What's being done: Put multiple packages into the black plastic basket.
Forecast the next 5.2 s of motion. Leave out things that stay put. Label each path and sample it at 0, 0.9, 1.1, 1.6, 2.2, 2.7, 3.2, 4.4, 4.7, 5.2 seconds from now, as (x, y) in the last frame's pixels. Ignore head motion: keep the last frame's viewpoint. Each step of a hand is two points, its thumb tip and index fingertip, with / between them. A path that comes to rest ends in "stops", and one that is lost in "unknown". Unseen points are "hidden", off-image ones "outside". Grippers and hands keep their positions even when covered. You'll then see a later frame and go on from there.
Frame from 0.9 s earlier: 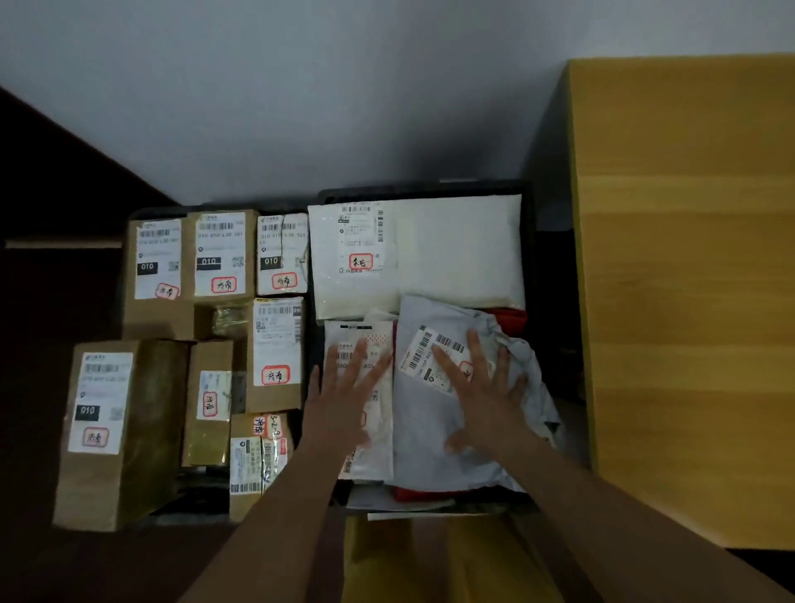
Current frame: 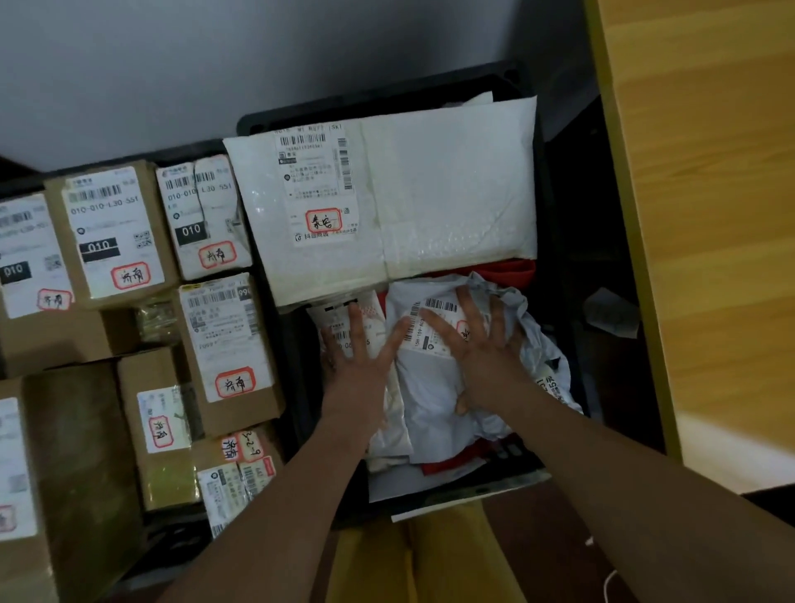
grey plastic mailer bag: (462, 367) (464, 363) (469, 361) (470, 363) (477, 371) (477, 371) (477, 371) (472, 351) (477, 355) (503, 348)
large white padded envelope: (388, 199) (388, 199) (388, 199) (388, 199) (388, 199) (397, 187) (402, 186) (400, 192) stops
left hand: (377, 396)/(401, 315) (383, 391)/(410, 312) (380, 403)/(410, 314) (378, 398)/(408, 325) (345, 277)/(339, 200) (349, 240)/(363, 157) (369, 249)/(365, 163) (426, 448)/(389, 327) (381, 432)/(361, 337) (63, 477)/(10, 415)
right hand: (454, 411)/(430, 305) (449, 416)/(483, 310) (450, 418)/(489, 311) (440, 421)/(464, 310) (411, 278)/(431, 175) (413, 276)/(410, 154) (410, 268)/(411, 153) (449, 437)/(426, 331) (423, 433)/(418, 332) (184, 482)/(180, 406)

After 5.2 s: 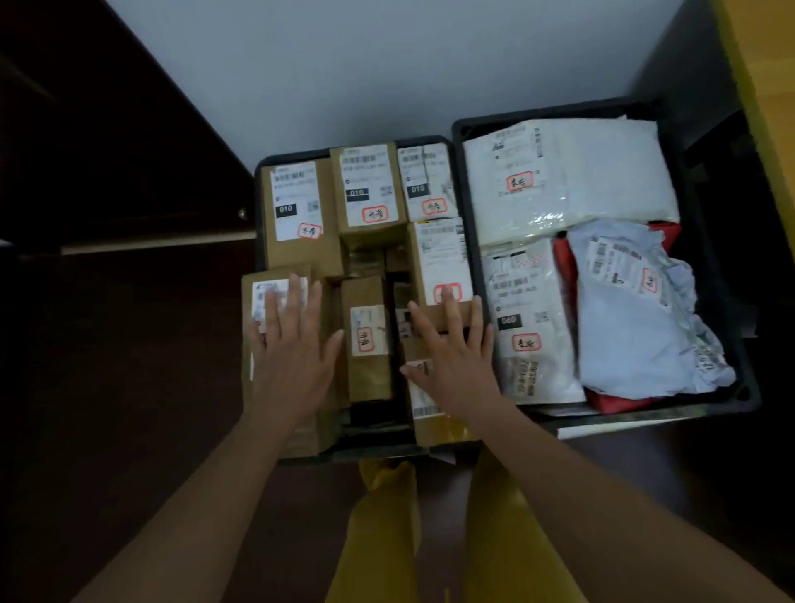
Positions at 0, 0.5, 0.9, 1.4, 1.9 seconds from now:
left hand: (341, 330)/(312, 283) (345, 332)/(324, 288) (301, 287)/(290, 250) (319, 228)/(319, 200) (352, 225)/(342, 195)
right hand: (400, 365)/(413, 300) (387, 362)/(403, 307) (363, 345)/(352, 307) (368, 231)/(369, 187) (372, 235)/(377, 185)

